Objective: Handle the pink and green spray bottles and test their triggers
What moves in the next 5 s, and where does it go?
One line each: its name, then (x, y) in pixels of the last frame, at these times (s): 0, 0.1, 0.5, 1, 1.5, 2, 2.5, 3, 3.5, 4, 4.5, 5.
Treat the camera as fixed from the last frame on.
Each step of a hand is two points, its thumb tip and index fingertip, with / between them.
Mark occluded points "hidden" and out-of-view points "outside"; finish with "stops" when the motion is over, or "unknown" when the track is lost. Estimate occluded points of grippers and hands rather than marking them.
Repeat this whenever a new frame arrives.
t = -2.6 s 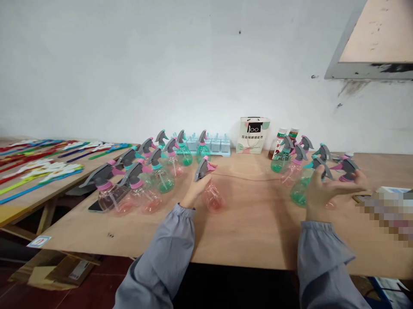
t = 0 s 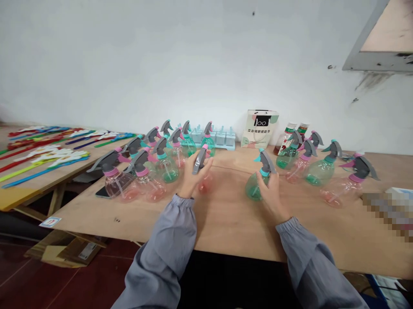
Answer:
pink spray bottle: (204, 173) (204, 174) (203, 172) (204, 153) stops
green spray bottle: (257, 180) (257, 180) (258, 180) (258, 180) (239, 184) (229, 190) (227, 196) (226, 195) (225, 192) (223, 189) (188, 175) (192, 169)
pink spray bottle: (299, 165) (299, 165) (299, 165) (299, 165) (299, 165) (301, 166) (281, 167) (250, 173) stops
left hand: (215, 159)/(212, 155) (213, 160)/(209, 155) (207, 176)/(199, 167) (209, 156)/(197, 148) (251, 179)/(237, 157) (227, 168)/(228, 161) (219, 174)/(221, 170) (221, 172)/(223, 170) (217, 170)/(219, 167) (218, 169)/(219, 170) (189, 157)/(187, 161) (199, 155)/(188, 146)
right hand: (258, 172)/(262, 165) (258, 172)/(262, 165) (258, 172)/(261, 166) (256, 173)/(259, 169) (232, 193)/(235, 175) (305, 163)/(321, 162) (273, 171)/(287, 163) (248, 182)/(255, 165) stops

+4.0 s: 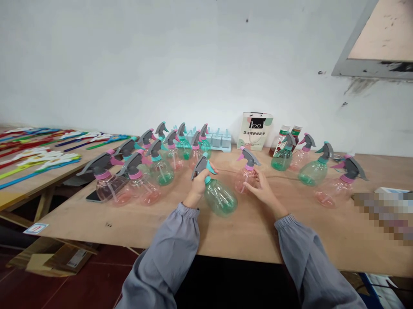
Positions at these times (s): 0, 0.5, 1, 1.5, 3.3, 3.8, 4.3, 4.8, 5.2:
green spray bottle: (218, 191) (183, 178) (187, 172) (187, 168) stops
pink spray bottle: (245, 174) (246, 175) (246, 175) (242, 180) (220, 191) (220, 193) (222, 193) (210, 194) (201, 195)
green spray bottle: (283, 154) (283, 154) (283, 154) (283, 154) (253, 180) stops
left hand: (213, 171)/(214, 172) (185, 159)/(182, 164) (195, 157)/(184, 148) (227, 173)/(209, 150) (213, 165)/(212, 169) (215, 172)/(218, 168) (216, 175)/(220, 171) unknown
right hand: (244, 183)/(250, 167) (244, 183)/(250, 167) (244, 183)/(250, 167) (234, 189)/(244, 172) (251, 184)/(260, 172) stops

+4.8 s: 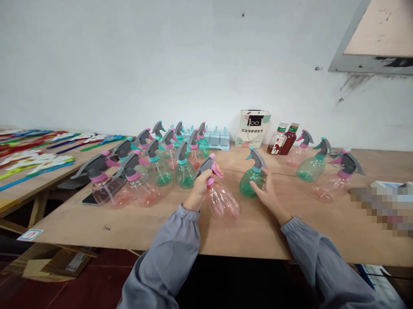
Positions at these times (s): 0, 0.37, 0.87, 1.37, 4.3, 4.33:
pink spray bottle: (211, 193) (201, 194) (169, 190) (174, 188) stops
green spray bottle: (252, 178) (252, 178) (252, 179) (250, 179) (235, 195) (235, 195)
pink spray bottle: (336, 182) (336, 182) (336, 182) (336, 182) (271, 181) (271, 181)
right hand: (250, 181)/(259, 169) (250, 181)/(259, 169) (249, 183)/(258, 170) (245, 188)/(254, 172) (265, 182)/(274, 171) (265, 182)/(274, 171)

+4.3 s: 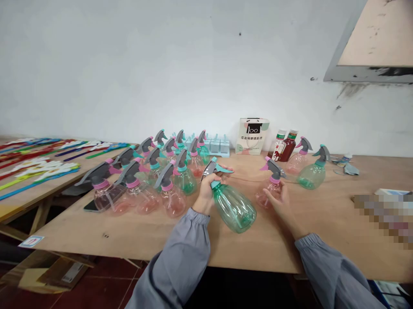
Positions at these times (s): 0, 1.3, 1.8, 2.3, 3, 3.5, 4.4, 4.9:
green spray bottle: (231, 203) (225, 191) (222, 153) (222, 148) stops
pink spray bottle: (270, 189) hidden hidden (263, 189) (223, 197) (229, 199) (227, 203) (226, 195)
green spray bottle: (313, 173) (313, 173) (313, 173) (313, 173) (313, 173) (290, 175) (258, 184) (258, 184)
left hand: (219, 178)/(220, 172) (225, 202)/(215, 181) (225, 160)/(215, 151) (238, 158)/(231, 150) (229, 173)/(228, 169) (229, 180)/(230, 168) (221, 182)/(221, 178) (218, 178)/(217, 178)

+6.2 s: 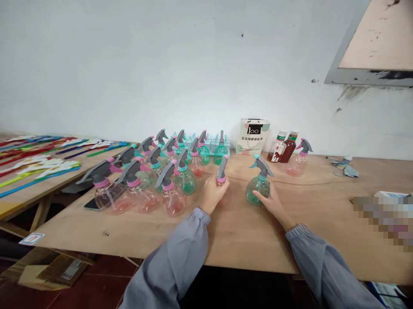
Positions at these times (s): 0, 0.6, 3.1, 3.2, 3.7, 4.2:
pink spray bottle: (221, 182) (219, 164) (219, 159) stops
green spray bottle: (258, 185) (256, 186) (225, 199) (225, 199) (230, 198) (229, 200)
pink spray bottle: (297, 160) (297, 160) (265, 185) stops
left hand: (226, 179)/(224, 177) (224, 172)/(211, 163) (215, 175)/(215, 172) (215, 176)/(216, 172) (219, 176)/(219, 173) (219, 176)/(219, 174)

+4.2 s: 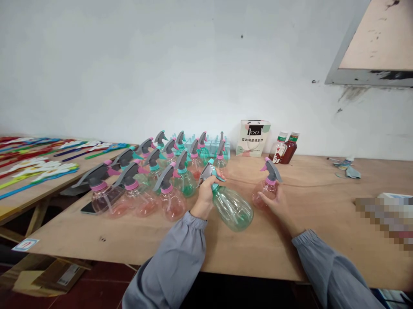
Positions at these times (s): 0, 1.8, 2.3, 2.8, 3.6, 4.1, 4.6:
green spray bottle: (230, 203) (214, 180) (214, 180) (214, 180) (215, 180) (223, 185) (224, 187)
pink spray bottle: (266, 189) (243, 201) (249, 199) (251, 199) (253, 204) stops
left hand: (220, 179)/(220, 177) (257, 197)/(245, 177) (254, 201)/(241, 174) (258, 217)/(253, 191) (222, 179)/(208, 167) (230, 192)/(223, 177) (231, 192)/(225, 176)
right hand: (258, 192)/(268, 181) (235, 208)/(244, 190) (248, 199)/(253, 184) (254, 175)/(248, 169) (256, 181)/(251, 178) (253, 183)/(248, 177) (261, 183)/(259, 175)

